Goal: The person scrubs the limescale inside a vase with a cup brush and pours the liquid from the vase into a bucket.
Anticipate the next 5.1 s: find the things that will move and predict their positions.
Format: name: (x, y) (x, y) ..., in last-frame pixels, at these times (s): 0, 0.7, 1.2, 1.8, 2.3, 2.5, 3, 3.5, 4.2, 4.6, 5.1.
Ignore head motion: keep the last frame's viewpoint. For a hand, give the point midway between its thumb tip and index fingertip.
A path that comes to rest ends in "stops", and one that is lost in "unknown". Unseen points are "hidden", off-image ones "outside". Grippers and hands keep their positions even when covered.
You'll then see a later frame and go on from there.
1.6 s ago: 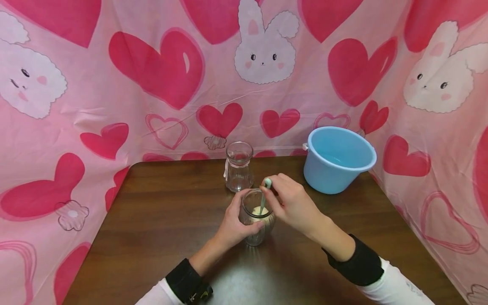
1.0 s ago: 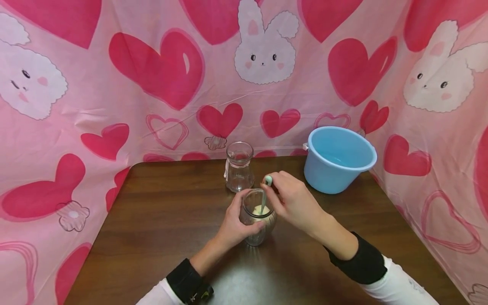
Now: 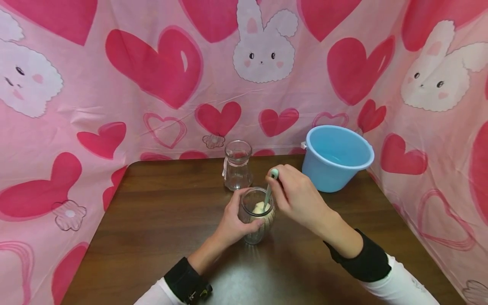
sponge cup brush with green handle: (267, 199) (269, 202) (270, 203) (269, 204) (264, 208) (267, 202) (259, 208) (256, 211) (259, 208) (265, 193) (261, 195)
right hand: (264, 184) (268, 185) (268, 186) (265, 187) (260, 192) (264, 185) (254, 193) (251, 196) (256, 193) (268, 177) (263, 182)

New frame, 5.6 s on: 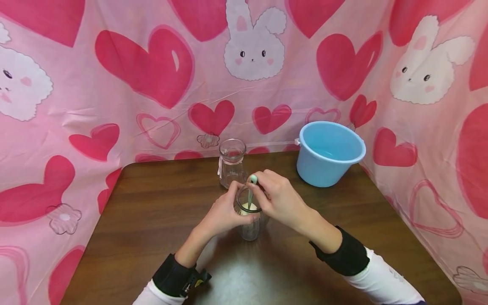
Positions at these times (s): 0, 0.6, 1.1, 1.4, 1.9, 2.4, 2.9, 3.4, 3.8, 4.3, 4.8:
sponge cup brush with green handle: (249, 201) (252, 199) (255, 195) (256, 191) (257, 191) (258, 195) (259, 194) (258, 197) (257, 197) (254, 200) (252, 204)
right hand: (246, 188) (248, 186) (252, 180) (252, 176) (254, 176) (254, 177) (257, 173) (258, 178) (256, 180) (253, 186) (251, 192)

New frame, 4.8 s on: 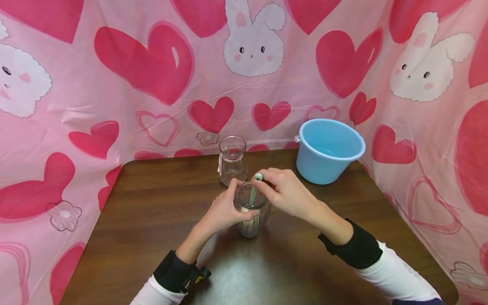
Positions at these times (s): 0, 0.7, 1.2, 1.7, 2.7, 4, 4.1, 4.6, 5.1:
sponge cup brush with green handle: (252, 201) (254, 192) (253, 191) (253, 189) (255, 192) (260, 185) (261, 184) (258, 189) (251, 203)
right hand: (251, 188) (254, 178) (254, 176) (253, 175) (251, 179) (256, 165) (257, 164) (255, 172) (246, 189)

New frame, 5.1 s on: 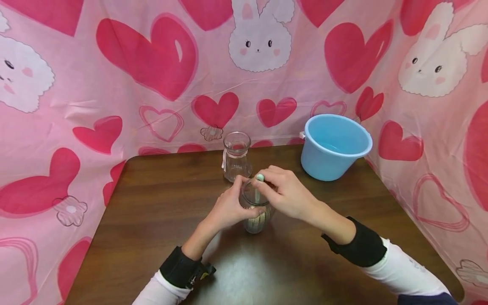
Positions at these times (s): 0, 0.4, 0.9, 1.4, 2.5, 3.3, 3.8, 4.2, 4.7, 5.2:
sponge cup brush with green handle: (257, 201) (261, 191) (258, 187) (261, 181) (269, 186) (270, 192) (270, 188) (342, 161) (334, 215) (333, 230)
right hand: (252, 187) (261, 173) (257, 175) (259, 169) (263, 171) (267, 179) (279, 177) (387, 135) (322, 188) (307, 206)

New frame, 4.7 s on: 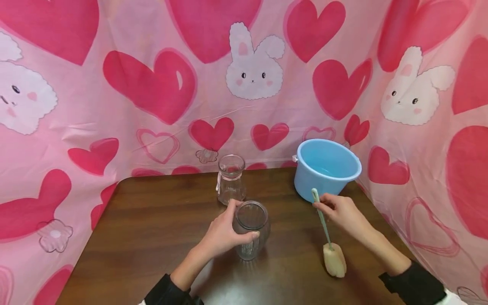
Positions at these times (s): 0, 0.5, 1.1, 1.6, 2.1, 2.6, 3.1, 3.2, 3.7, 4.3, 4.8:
sponge cup brush with green handle: (326, 235) (326, 251) (330, 257) stops
ribbed gray glass vase: (251, 230) (250, 230) (251, 230) (250, 230) (251, 231) (251, 231) (250, 229) (250, 229) (285, 209) (368, 197) (391, 165)
left hand: (248, 222) (249, 222) (249, 222) (247, 218) (215, 218) (207, 222) stops
right hand: (314, 208) (300, 226) (299, 236) (286, 217) (259, 220) (250, 222) (248, 220) (248, 221) (286, 200) (373, 181) (397, 147)

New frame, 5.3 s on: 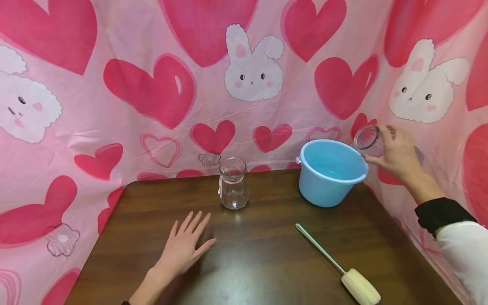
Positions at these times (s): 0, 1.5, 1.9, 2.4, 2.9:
ribbed gray glass vase: (387, 147) (388, 163) (376, 192) (297, 200) (271, 182)
right hand: (370, 142) (381, 153) (375, 176) (298, 185) (270, 168)

